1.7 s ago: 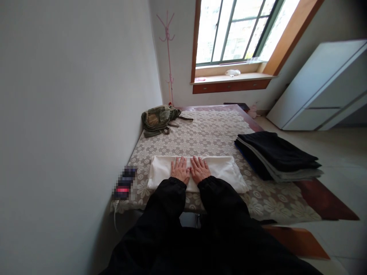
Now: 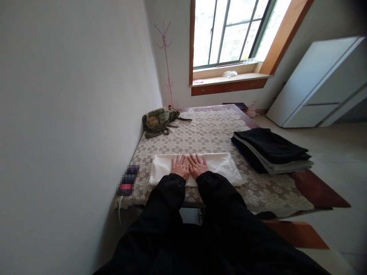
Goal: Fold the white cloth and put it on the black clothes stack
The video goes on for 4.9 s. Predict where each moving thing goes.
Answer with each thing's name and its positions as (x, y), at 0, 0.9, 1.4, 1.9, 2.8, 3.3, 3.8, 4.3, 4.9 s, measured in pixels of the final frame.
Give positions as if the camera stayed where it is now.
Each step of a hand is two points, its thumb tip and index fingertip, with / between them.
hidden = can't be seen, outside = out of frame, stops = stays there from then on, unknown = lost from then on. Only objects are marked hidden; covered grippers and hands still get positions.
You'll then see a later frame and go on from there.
right hand: (190, 166)/(188, 157) (199, 163)/(199, 154) (218, 159)/(220, 152) (219, 160)/(221, 153) (219, 162)/(222, 153) (219, 161)/(222, 153) (220, 160)/(221, 152) (221, 160)/(223, 150) (220, 161)/(221, 154)

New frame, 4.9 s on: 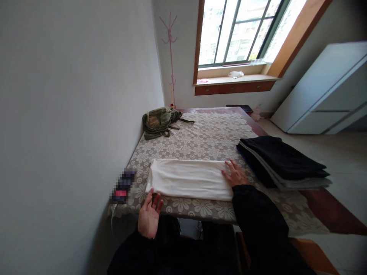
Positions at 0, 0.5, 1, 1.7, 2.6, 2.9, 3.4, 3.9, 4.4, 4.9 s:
white cloth: (191, 179) (194, 179) (198, 179) (205, 174) (220, 178) (219, 179) (218, 178) (219, 181) (208, 195) (203, 195)
left hand: (152, 197)/(152, 189) (156, 197)/(153, 188) (162, 195)/(159, 185) (229, 214)/(223, 189) (199, 198)/(205, 192) (198, 197)/(201, 198) (202, 190)/(198, 182) (198, 191)/(201, 189) (181, 213)/(183, 203) (187, 206)/(186, 192)
right hand: (224, 170)/(225, 162) (176, 169)/(174, 166) unknown

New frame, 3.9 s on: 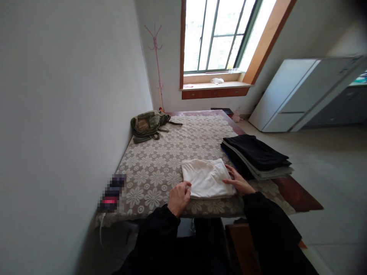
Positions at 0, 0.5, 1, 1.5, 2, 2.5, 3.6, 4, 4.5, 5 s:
white cloth: (207, 178) (197, 192) (193, 192) stops
left hand: (188, 190)/(191, 187) (173, 212)/(175, 202) (178, 204)/(177, 192) (185, 207)/(186, 211) (184, 211)/(184, 220) (183, 212)/(175, 227) (177, 225)/(178, 211) (188, 218)/(180, 229) (130, 196)/(125, 197) (122, 188)/(108, 181)
right hand: (221, 179)/(223, 166) (216, 195)/(216, 179) (177, 179)/(168, 176) (172, 182)/(168, 174) stops

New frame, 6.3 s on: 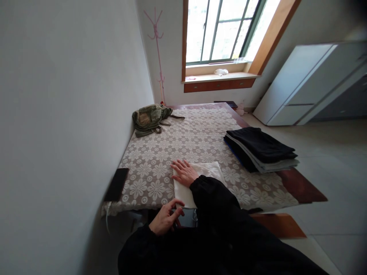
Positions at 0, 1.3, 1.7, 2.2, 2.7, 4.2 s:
white cloth: (197, 183) (195, 196) (197, 197) (193, 218) (205, 201) (258, 135)
left hand: (183, 209)/(185, 206) (178, 234)/(183, 224) (176, 223)/(178, 216) (168, 237)/(173, 215) unknown
right hand: (172, 177)/(170, 166) (223, 211)/(221, 206) (218, 215)/(217, 211) (212, 221)/(206, 225) (226, 212)/(219, 204) (271, 140)/(268, 131)

